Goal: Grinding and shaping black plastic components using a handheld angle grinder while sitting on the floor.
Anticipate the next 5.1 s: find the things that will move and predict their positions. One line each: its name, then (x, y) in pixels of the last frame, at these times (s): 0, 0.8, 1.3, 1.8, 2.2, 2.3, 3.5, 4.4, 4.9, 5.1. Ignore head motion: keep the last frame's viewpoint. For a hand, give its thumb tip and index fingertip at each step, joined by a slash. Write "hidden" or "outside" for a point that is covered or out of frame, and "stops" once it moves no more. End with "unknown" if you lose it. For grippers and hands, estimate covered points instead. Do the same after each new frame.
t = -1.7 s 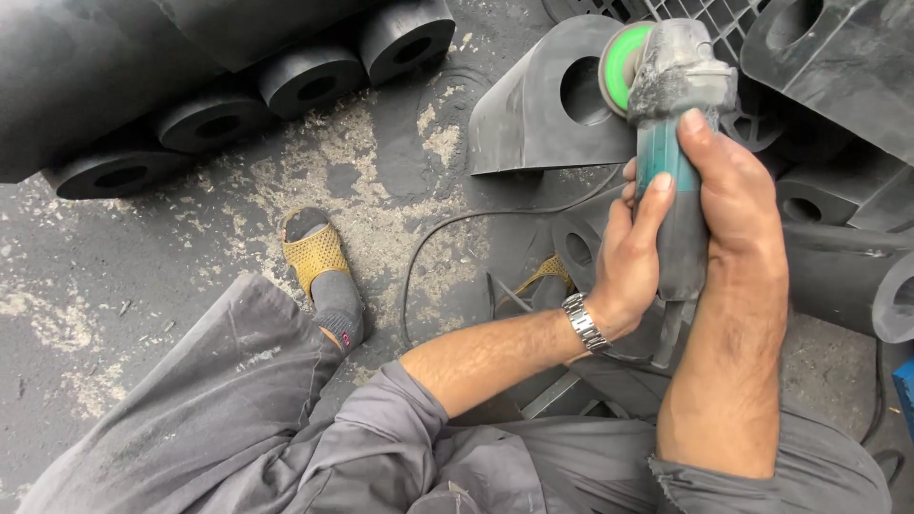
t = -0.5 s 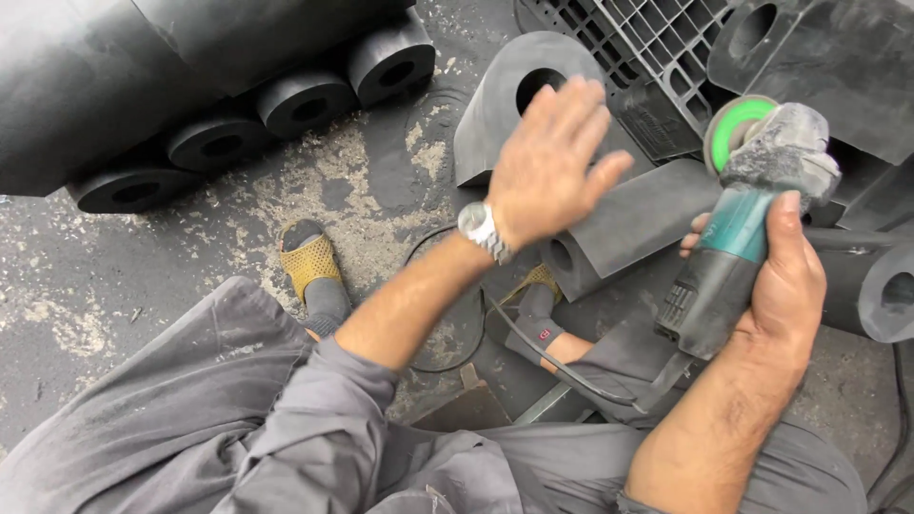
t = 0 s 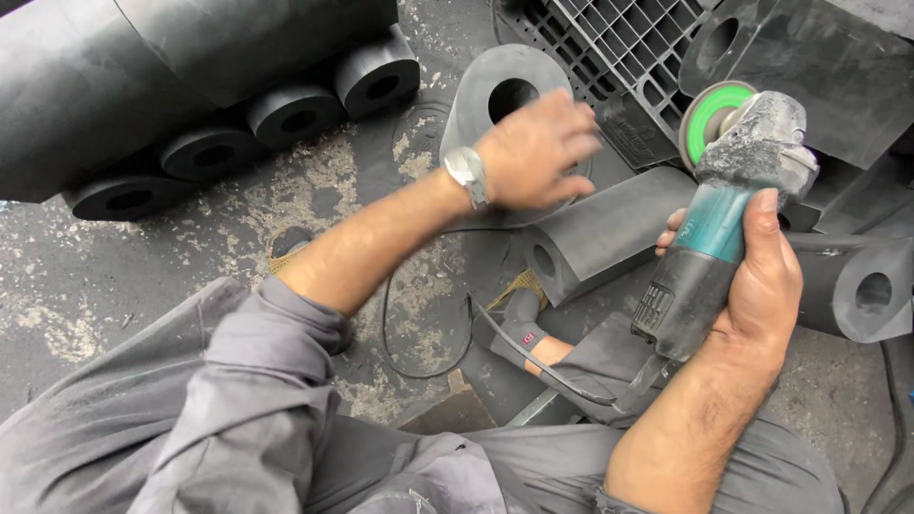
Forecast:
teal angle grinder with green disc: (718, 220) (671, 209) (596, 149) (526, 127) (520, 125) (523, 122) (518, 132) (529, 130) (541, 136) (517, 172)
black D-shaped block with bore: (508, 109) (508, 145) (447, 122) stops
left hand: (587, 203)/(595, 155) (566, 201)/(519, 136) (588, 191)/(557, 185) (530, 165)/(534, 160) (525, 164)/(536, 159) (528, 159)/(538, 157) (527, 176)/(537, 162) (531, 171)/(540, 161) (540, 181)/(546, 171) (523, 214)/(525, 195)
right hand: (777, 198)/(709, 203) (714, 180)/(660, 189) (615, 118)/(586, 135) (532, 90)/(521, 121) (526, 88)/(518, 118) (527, 86)/(518, 118) (522, 98)/(516, 122) (531, 93)/(525, 118) (548, 106)/(537, 129) (515, 142)/(512, 157)

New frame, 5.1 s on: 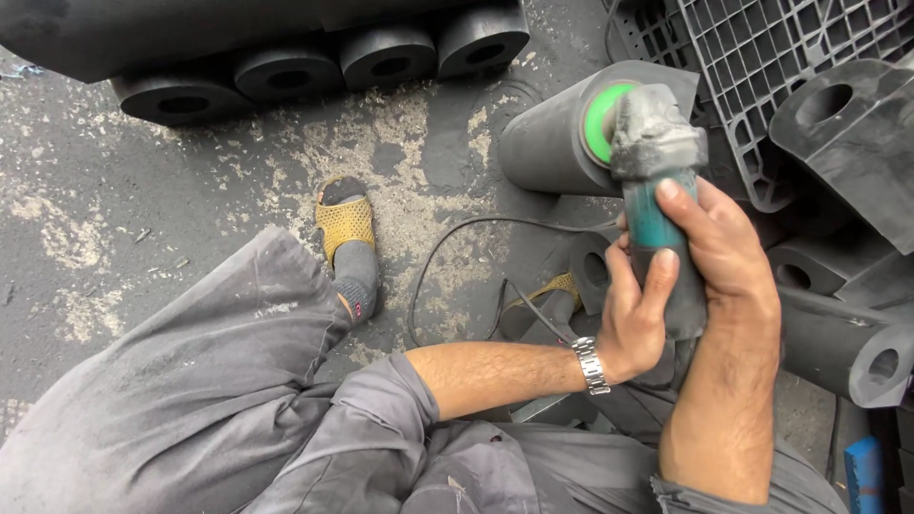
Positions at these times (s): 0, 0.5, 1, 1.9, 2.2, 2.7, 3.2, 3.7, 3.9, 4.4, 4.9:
teal angle grinder with green disc: (657, 207) (682, 247) (692, 260) (661, 232) (748, 301) (836, 430) (813, 423) (816, 427) (823, 425) (826, 425) (805, 420)
black D-shaped block with bore: (577, 131) (577, 131) (577, 131) (577, 131) (577, 131) (577, 131) (577, 131) (671, 141) (659, 140) (546, 117) (411, 93)
left hand: (667, 256)/(645, 229) (688, 293)/(664, 259) (692, 306)/(669, 277) (669, 290)/(650, 253) (736, 336)/(707, 314) (708, 161)/(704, 82) (736, 189)/(752, 130) (656, 150)/(664, 96) (623, 207)/(638, 152) (517, 184)/(496, 144) (360, 98)/(300, 98)
right hand: (673, 178)/(648, 188) (683, 219)/(664, 222) (695, 238)/(674, 240) (668, 217)/(648, 217) (777, 286)/(736, 284) (907, 442)/(831, 412) (889, 439)/(806, 395) (888, 436)/(811, 404) (890, 432)/(808, 406) (898, 433)/(810, 405) (884, 441)/(782, 405)

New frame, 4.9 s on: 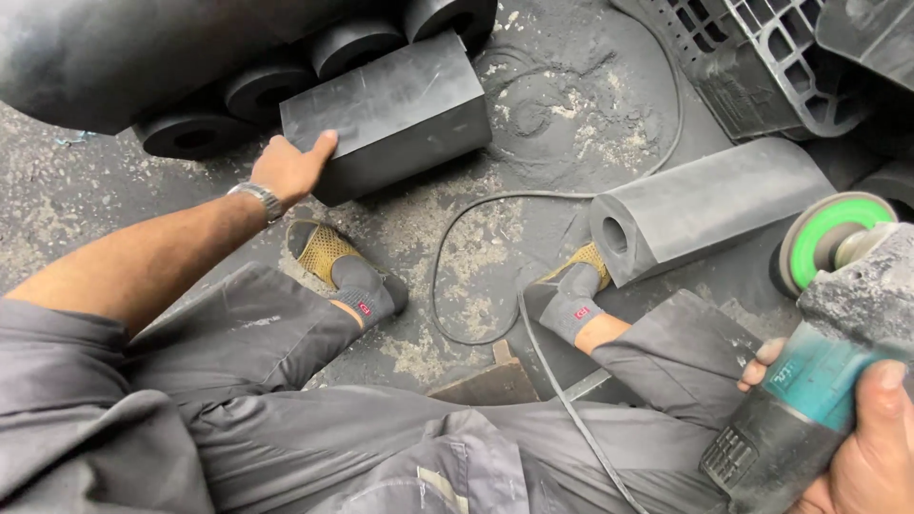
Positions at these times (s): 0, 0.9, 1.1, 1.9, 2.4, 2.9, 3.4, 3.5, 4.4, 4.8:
teal angle grinder with green disc: (820, 368) (775, 335) (768, 322) (772, 341) (758, 379) (763, 378) (757, 318) (741, 283) (610, 183) (603, 177)
black D-shaped block with bore: (388, 120) (388, 137) (452, 108) (572, 81) (582, 65) (581, 87) stops
left hand: (330, 136)/(291, 149) (530, 136)/(489, 120) (548, 63)/(501, 63) (616, 155)/(570, 92) (632, 149)/(610, 69) unknown
right hand: (909, 378)/(801, 355) (834, 330)/(763, 310) (826, 315)/(753, 297) (789, 346)/(757, 332) (790, 382)/(739, 348) (803, 384)/(750, 352) (798, 302)/(749, 284) (765, 270)/(724, 258) (603, 159)/(599, 171) (591, 157)/(591, 167)

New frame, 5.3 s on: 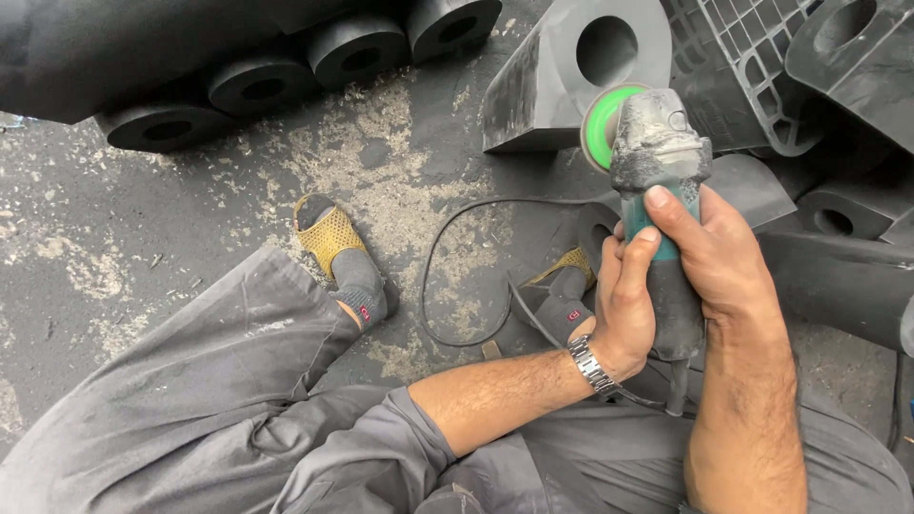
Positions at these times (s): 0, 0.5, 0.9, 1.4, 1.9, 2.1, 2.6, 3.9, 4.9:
teal angle grinder with green disc: (660, 211) (650, 205) (660, 210) (639, 200) (621, 169) (606, 143) (607, 147) (604, 137) (611, 192)
left hand: (637, 232)/(647, 224) (638, 229)/(651, 222) (645, 234)/(656, 220) (624, 219)/(639, 204) (605, 189)/(624, 187) (593, 174)/(614, 165) (585, 172)/(608, 174) (593, 160)/(611, 159) (597, 220)/(620, 205)
right hand: (649, 191)/(638, 193) (651, 188)/(642, 188) (656, 191)/(646, 188) (631, 177)/(623, 180) (611, 141)/(601, 154) (602, 126)/(594, 139) (594, 122)/(585, 133) (603, 105)/(589, 120) (600, 178)/(601, 172)

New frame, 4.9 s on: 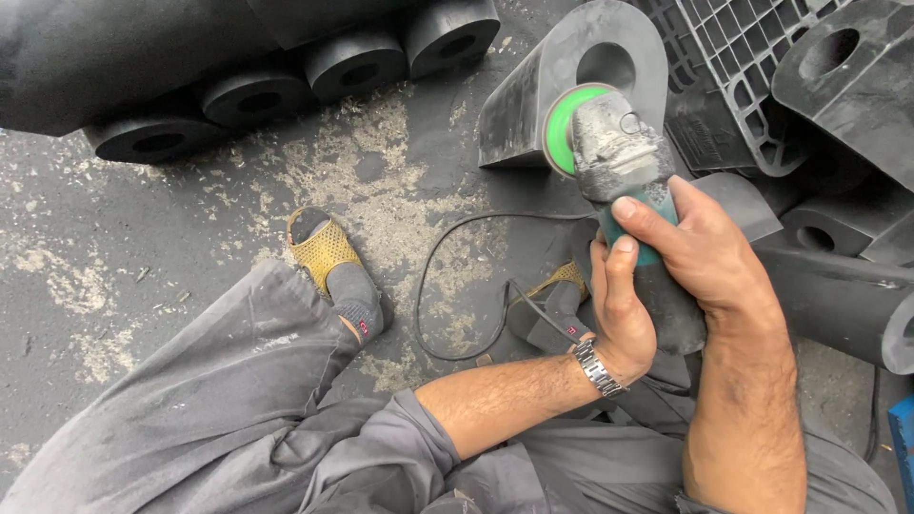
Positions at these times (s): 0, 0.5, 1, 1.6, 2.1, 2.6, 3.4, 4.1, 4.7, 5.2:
teal angle grinder with green disc: (636, 214) (646, 213) (638, 209) (652, 207) (659, 226) (664, 235) (637, 227) (697, 247) (713, 250) (710, 233)
left hand: (624, 241)/(639, 226) (624, 238)/(638, 223) (629, 231)/(641, 218) (630, 233)/(639, 222) (641, 243)/(647, 231) (650, 257)/(655, 247) (629, 253)/(642, 231) (692, 261)/(683, 254) (705, 261)/(696, 251) (691, 243)/(692, 237)
right hand: (628, 201)/(624, 195) (631, 200)/(621, 192) (635, 190)/(625, 193) (644, 192)/(633, 192) (654, 203)/(639, 194) (658, 220)/(646, 210) (634, 217)/(627, 209) (705, 224)/(683, 218) (725, 228)/(700, 226) (712, 208)/(688, 209)

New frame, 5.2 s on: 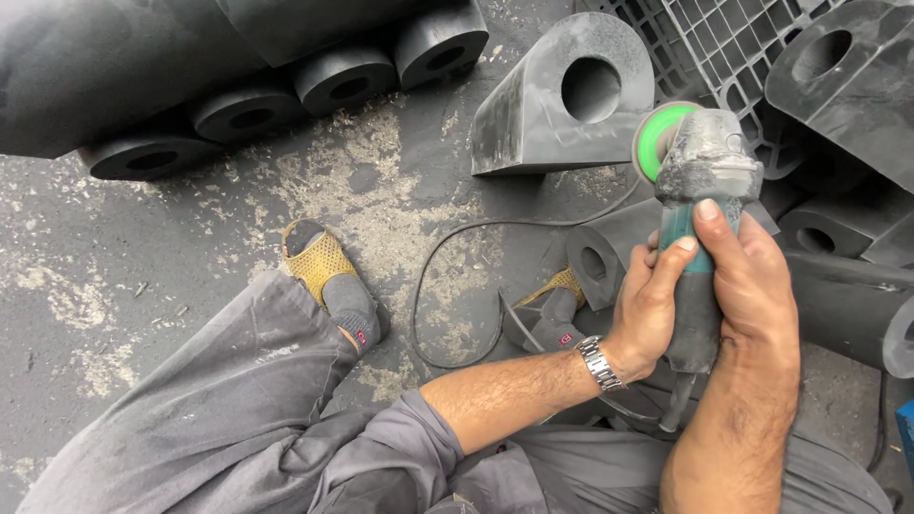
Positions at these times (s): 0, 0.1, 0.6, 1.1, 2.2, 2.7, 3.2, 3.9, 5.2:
teal angle grinder with green disc: (695, 231) (681, 228) (661, 225) (629, 215) (634, 223) (631, 213) (657, 234) (649, 212) (652, 137)
left hand: (677, 242)/(679, 236) (668, 244)/(673, 237) (648, 243)/(659, 237) (620, 232)/(634, 215) (617, 240)/(628, 229) (612, 231)/(624, 220) (643, 246)/(645, 238) (645, 227)/(652, 221) (649, 156)/(665, 168)
right hand: (696, 207)/(674, 209) (684, 206)/(667, 204) (661, 200)/(651, 196) (629, 191)/(621, 188) (626, 200)/(616, 193) (622, 190)/(612, 186) (655, 209)/(642, 201) (657, 185)/(641, 187) (670, 106)/(642, 129)

